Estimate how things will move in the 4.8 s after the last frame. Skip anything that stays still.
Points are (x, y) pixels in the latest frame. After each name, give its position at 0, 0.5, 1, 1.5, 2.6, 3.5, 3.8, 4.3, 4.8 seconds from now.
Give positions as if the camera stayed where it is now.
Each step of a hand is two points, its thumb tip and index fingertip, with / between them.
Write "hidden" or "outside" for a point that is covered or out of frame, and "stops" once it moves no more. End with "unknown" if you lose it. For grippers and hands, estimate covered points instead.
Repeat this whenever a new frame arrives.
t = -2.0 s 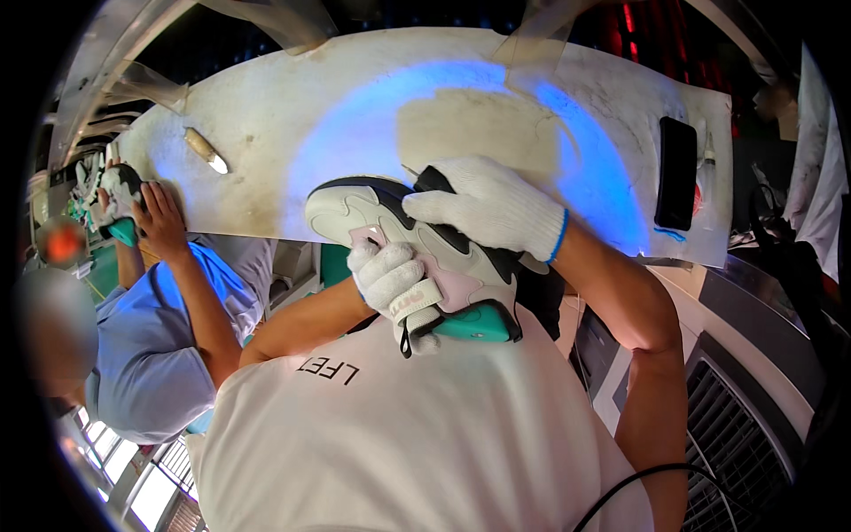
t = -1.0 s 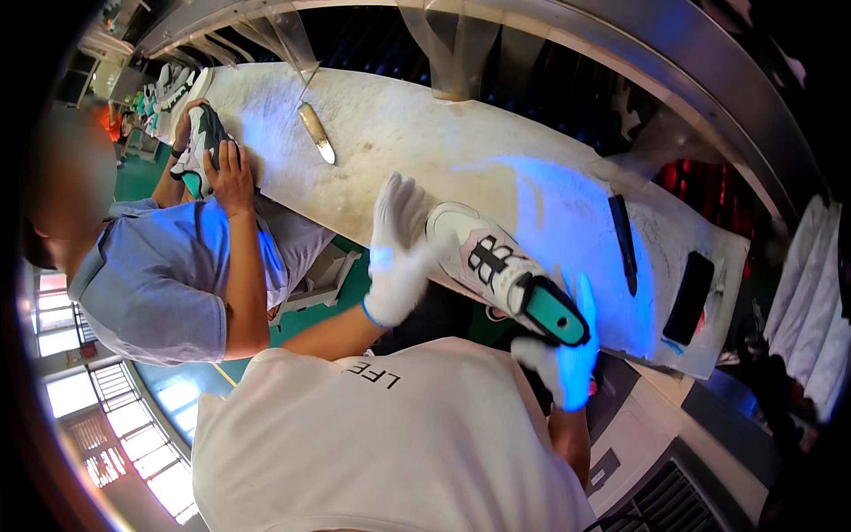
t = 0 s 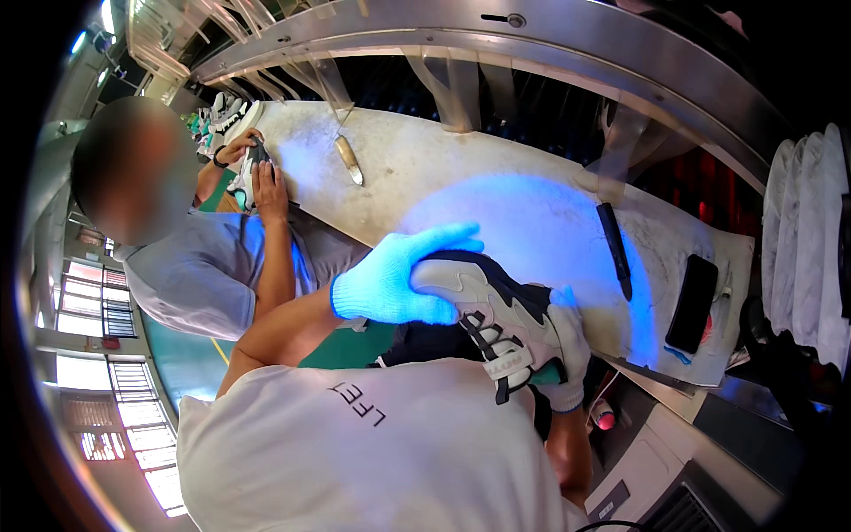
white and black sneaker with green last: (503, 317) (506, 293) (514, 257) (537, 246) (541, 226) (513, 268) (614, 213) hidden hidden
black pen-shaped tool: (614, 249) (614, 249) (614, 249) (614, 249) (580, 302) (622, 314) stops
left hand: (458, 316)/(478, 237) (440, 266)/(453, 259) (465, 247)/(476, 219) (518, 287)/(509, 201) (509, 252)/(517, 183) (485, 292)/(489, 244) (469, 299)/(440, 259) (472, 330)/(476, 300) (498, 278)/(491, 265)
right hand: (520, 348)/(552, 307) (529, 329)/(554, 281) (554, 253)/(569, 213) (545, 270)/(573, 223) (563, 295)/(573, 287) (515, 304)/(544, 263) (628, 323)/(670, 252) unknown

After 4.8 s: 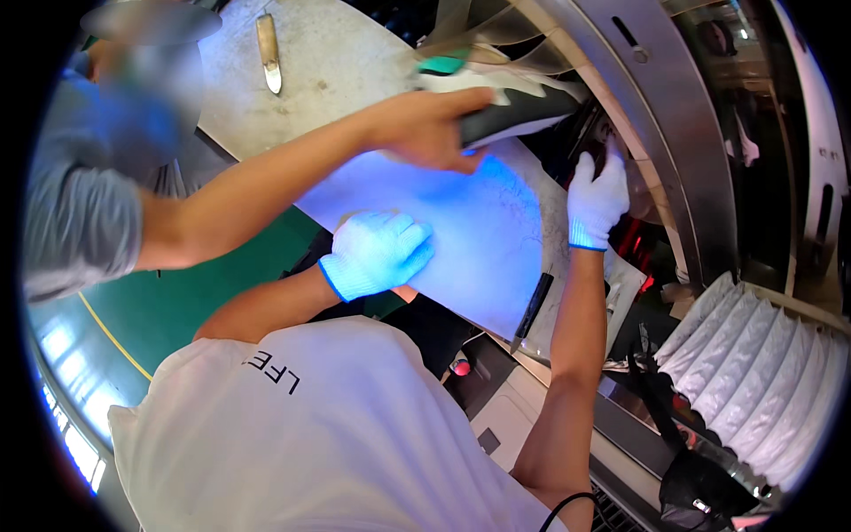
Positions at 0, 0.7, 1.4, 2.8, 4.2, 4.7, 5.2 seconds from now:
white sneaker upper with green last: hidden (619, 179) (414, 162) (498, 311) (474, 339) (474, 340) (479, 349)
black and pink shoe sole: (745, 138) (746, 129) (746, 120) (476, 374) (454, 397) (442, 398) (427, 410)
left hand: (424, 250)/(422, 236) (428, 254)/(423, 241) (422, 225)/(378, 140) (479, 345)/(515, 294) (447, 419)/(423, 405) (432, 423)/(454, 381) (413, 427)/(450, 383)
right hand: (585, 153)/(610, 138) (638, 214)/(635, 208) (742, 136)/(778, 151) (488, 400)/(515, 384) (440, 399)/(464, 408) (439, 403)/(511, 375) (418, 416)/(474, 391)

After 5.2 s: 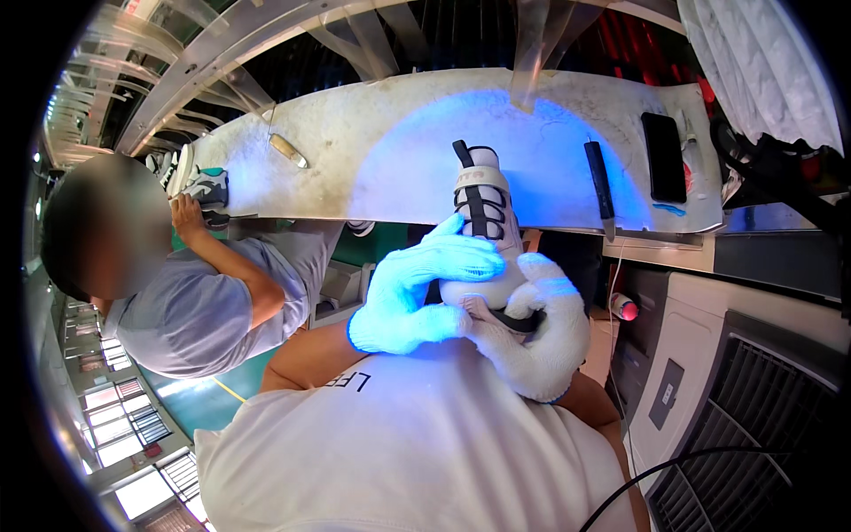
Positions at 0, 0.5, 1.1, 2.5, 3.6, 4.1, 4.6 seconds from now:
white sneaker upper with green last: (484, 219) (479, 207) (494, 199) (469, 189) (445, 172) (455, 169) (447, 163)
black and pink shoe sole: (495, 317) (474, 304) (479, 285) (452, 254) (428, 229) (440, 226) (432, 214)
left hand: (464, 330)/(487, 271) (442, 295)/(461, 264) (457, 297)/(470, 249) (432, 257)/(433, 211) (400, 239)/(406, 195) (431, 246)/(427, 185) (415, 230)/(407, 167)
right hand: (462, 314)/(509, 265) (435, 303)/(475, 229) (444, 289)/(499, 217) (425, 267)/(477, 210) (424, 251)/(463, 200) (427, 250)/(463, 195) (421, 240)/(458, 182)

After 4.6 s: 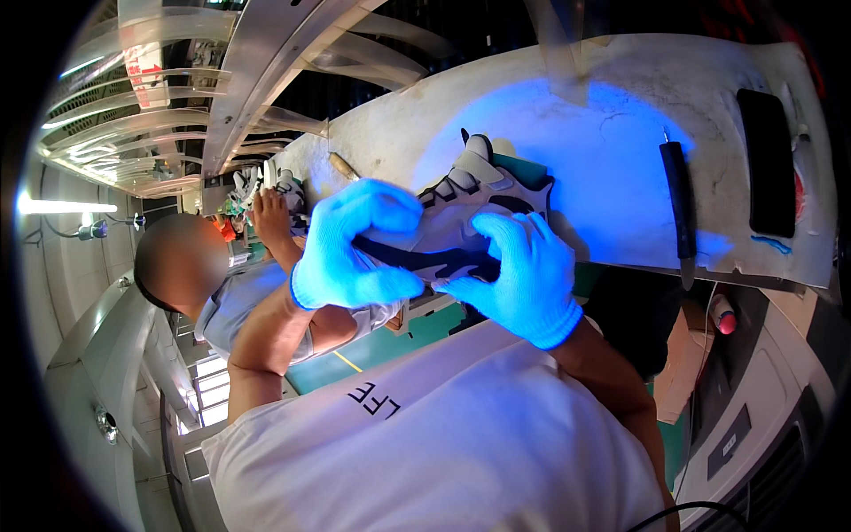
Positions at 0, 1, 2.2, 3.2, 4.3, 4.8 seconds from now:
white sneaker upper with green last: (465, 199) (485, 203) (475, 187) (505, 212) (420, 276) (447, 279)
black and pink shoe sole: (449, 265) (458, 263) (470, 244) (507, 277) (404, 355) (425, 290)
left hand: (423, 289)/(412, 218) (418, 289)/(441, 216) (466, 265)/(444, 195) (449, 335)/(477, 256) (428, 376)/(404, 345) (457, 410)/(434, 371)
right hand: (450, 283)/(478, 224) (477, 279)/(505, 225) (462, 258)/(483, 191) (525, 308)/(571, 233) (395, 372)/(387, 322) (359, 407)/(347, 366)

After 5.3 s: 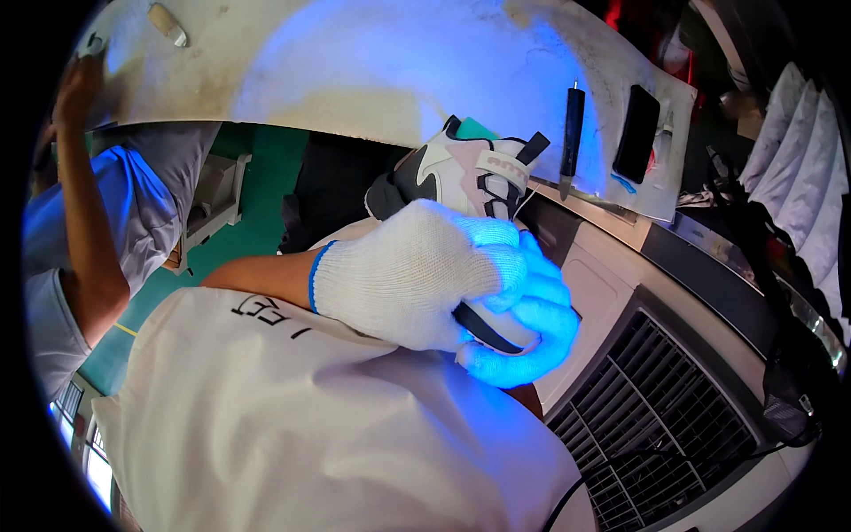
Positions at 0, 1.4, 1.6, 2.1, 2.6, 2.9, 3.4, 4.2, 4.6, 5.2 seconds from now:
white sneaker upper with green last: (468, 186) (467, 178) (461, 171) (476, 186) (392, 74) (396, 64) (405, 81) (420, 66) (421, 66) (506, 71)
black and pink shoe sole: (463, 313) (476, 311) (478, 309) (463, 259) (429, 171) (423, 159) (393, 138) (424, 129) (396, 129) (562, 100)
left hand: (483, 338)/(488, 293) (483, 329)/(501, 297) (481, 331)/(499, 296) (447, 282)/(424, 222) (392, 181)/(411, 158) (434, 182)/(439, 131) (356, 154)/(374, 89) (408, 151)/(407, 96) (378, 72)/(384, 43) (490, 124)/(530, 26)
right hand: (431, 379)/(468, 299) (498, 331)/(524, 252) (478, 327)/(496, 254) (500, 295)/(535, 230) (412, 191)/(448, 111) (409, 180)/(454, 99) (423, 172)/(455, 96) (447, 143)/(462, 77) (477, 96)/(508, 65) (558, 48)/(517, 33)

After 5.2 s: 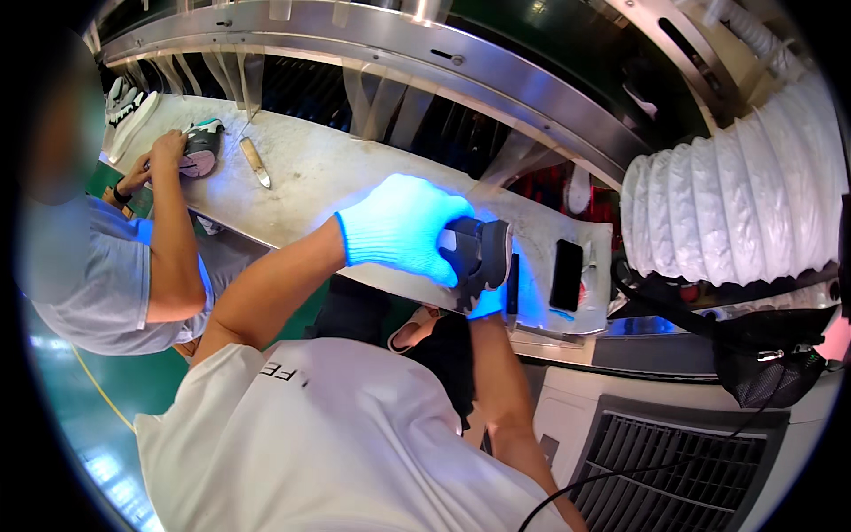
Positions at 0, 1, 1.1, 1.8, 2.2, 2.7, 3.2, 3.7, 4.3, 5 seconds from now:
white sneaker upper with green last: (459, 246) (501, 257) (493, 249) (409, 308) (402, 322) (401, 320) (401, 326) (404, 322) (449, 314) (389, 289)
black and pink shoe sole: (493, 259) (469, 259) (461, 252) (392, 359) (389, 363) (387, 364) (391, 365) (397, 358) (428, 374) (383, 347)
left hand: (444, 270)/(464, 216) (447, 272)/(478, 214) (437, 261)/(470, 205) (392, 368)/(381, 310) (379, 371)/(380, 334) (384, 376)/(374, 346) (389, 373)/(372, 346) (404, 373)/(403, 297) (440, 374)/(442, 300) (383, 362)/(349, 258)
right hand: (494, 228)/(471, 222) (510, 252)/(519, 222) (501, 237)/(512, 215) (391, 379)/(416, 343) (393, 381)/(407, 347) (386, 379)/(406, 351) (388, 380)/(407, 354) (398, 370)/(430, 321) (448, 362)/(463, 295) (443, 347)/(442, 282)

